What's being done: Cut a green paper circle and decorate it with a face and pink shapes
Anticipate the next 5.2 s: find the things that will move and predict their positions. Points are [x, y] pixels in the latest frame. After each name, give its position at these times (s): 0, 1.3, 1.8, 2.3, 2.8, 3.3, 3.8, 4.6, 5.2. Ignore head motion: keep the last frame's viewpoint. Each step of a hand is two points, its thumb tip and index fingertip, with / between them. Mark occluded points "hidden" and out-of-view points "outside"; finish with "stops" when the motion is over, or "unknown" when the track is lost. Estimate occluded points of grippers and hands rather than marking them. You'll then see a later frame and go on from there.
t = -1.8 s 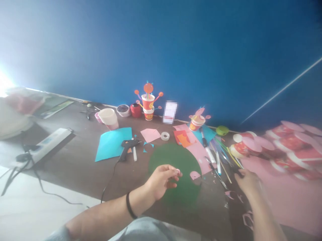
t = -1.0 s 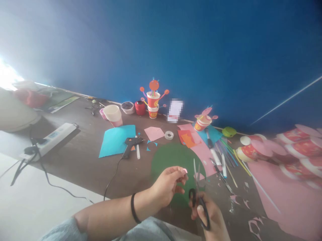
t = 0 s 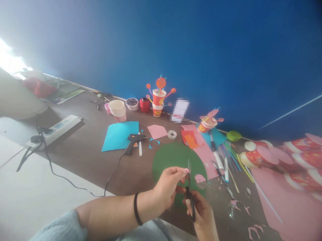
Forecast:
black-handled scissors: [190, 191] [191, 193] [191, 193] [191, 194] [191, 196] [192, 196] [194, 200] stops
small pink paper piece: [187, 171] [189, 173] [189, 173] [188, 173] [189, 174] [189, 174] [191, 177] stops
left hand: [191, 170]/[185, 178] [192, 171]/[188, 179] [192, 171]/[188, 180] [192, 172]/[187, 179] [192, 172]/[188, 178] [192, 173]/[188, 178] [193, 177]/[189, 181] stops
right hand: [185, 198]/[183, 195] [185, 198]/[186, 200] [185, 199]/[187, 203] [186, 199]/[186, 202] [184, 203]/[186, 204] [185, 202]/[187, 206] [191, 207]/[191, 213] [190, 207]/[190, 211] [191, 208]/[193, 216]

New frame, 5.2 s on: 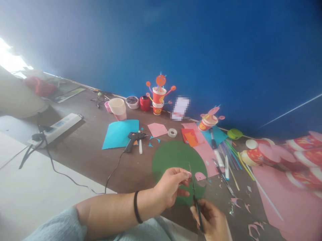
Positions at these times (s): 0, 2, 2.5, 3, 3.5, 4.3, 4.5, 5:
black-handled scissors: [195, 198] hidden [204, 192] [203, 191] [204, 192] [206, 194] stops
small pink paper piece: [190, 174] [188, 177] [185, 170] stops

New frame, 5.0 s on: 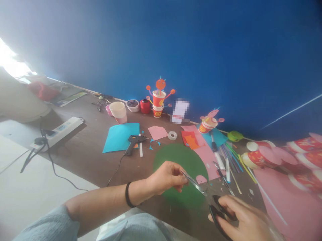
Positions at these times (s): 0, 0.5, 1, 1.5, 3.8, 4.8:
black-handled scissors: [209, 198] [210, 199] [212, 199] [226, 188] [211, 193] [210, 194]
small pink paper piece: [185, 174] [185, 175] [185, 174] [184, 169] [163, 166] [175, 165]
left hand: [191, 181]/[188, 181] [189, 182]/[188, 182] [191, 180]/[188, 182] [186, 169]/[185, 172] [164, 168]/[162, 168] [176, 164]/[173, 166]
right hand: [216, 212]/[222, 215] [219, 212]/[223, 215] [220, 212]/[224, 215] [226, 195]/[232, 203] [198, 198]/[198, 200] [216, 204]/[214, 201]

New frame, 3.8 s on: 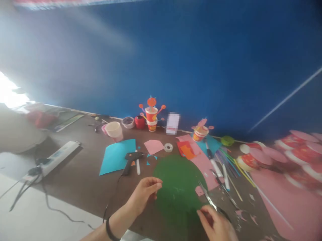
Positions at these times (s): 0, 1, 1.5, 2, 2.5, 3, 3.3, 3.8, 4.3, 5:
black-handled scissors: [214, 206] [214, 208] [207, 206] [199, 205] [189, 203] stops
small pink paper piece: [162, 183] [173, 180] [175, 168] [176, 166] [177, 168] stops
left hand: [162, 184]/[161, 184] [174, 179]/[171, 181] [174, 169]/[173, 171] [176, 168]/[175, 170] [177, 170]/[176, 171] [177, 170]/[176, 171] [177, 170]/[176, 171] stops
right hand: [201, 213]/[202, 216] [221, 218]/[220, 214] unknown

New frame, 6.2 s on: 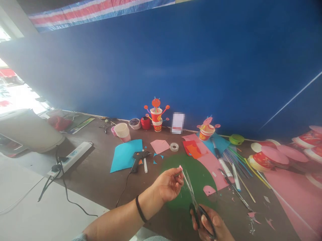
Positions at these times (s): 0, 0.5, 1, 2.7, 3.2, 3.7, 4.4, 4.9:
black-handled scissors: [195, 203] [194, 203] [194, 203] hidden hidden [236, 207] stops
small pink paper piece: [180, 167] [180, 167] [180, 167] [185, 175] [186, 176] [184, 176] [190, 183] [186, 179]
left hand: [181, 169]/[180, 171] [180, 169]/[180, 171] [180, 170]/[179, 171] [186, 178]/[183, 179] [187, 179]/[184, 179] [186, 177]/[184, 178] [192, 183]/[190, 187] [186, 181]/[187, 181]

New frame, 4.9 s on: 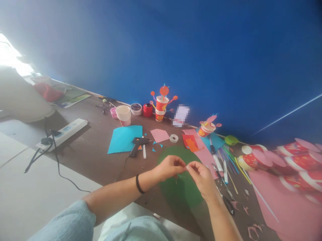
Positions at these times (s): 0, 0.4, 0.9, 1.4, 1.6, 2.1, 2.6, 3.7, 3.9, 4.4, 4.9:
small pink paper piece: [186, 167] [185, 167] [183, 169] [182, 170] [181, 170] [182, 169] [182, 169] [182, 164] [181, 163] stops
left hand: [186, 169]/[186, 170] [186, 168]/[184, 167] [187, 170]/[183, 166] [182, 172]/[181, 166] [179, 171]/[180, 165] [184, 170]/[182, 170] [184, 171]/[181, 169] [184, 164]/[182, 163] stops
right hand: [186, 166]/[188, 170] [186, 166]/[187, 171] [185, 168]/[186, 173] [184, 170]/[183, 173] [183, 169]/[183, 173] [183, 168]/[182, 173] [184, 168]/[183, 172] [192, 165]/[190, 168] [192, 165]/[192, 164] [214, 173]/[212, 174] [217, 160]/[219, 162]

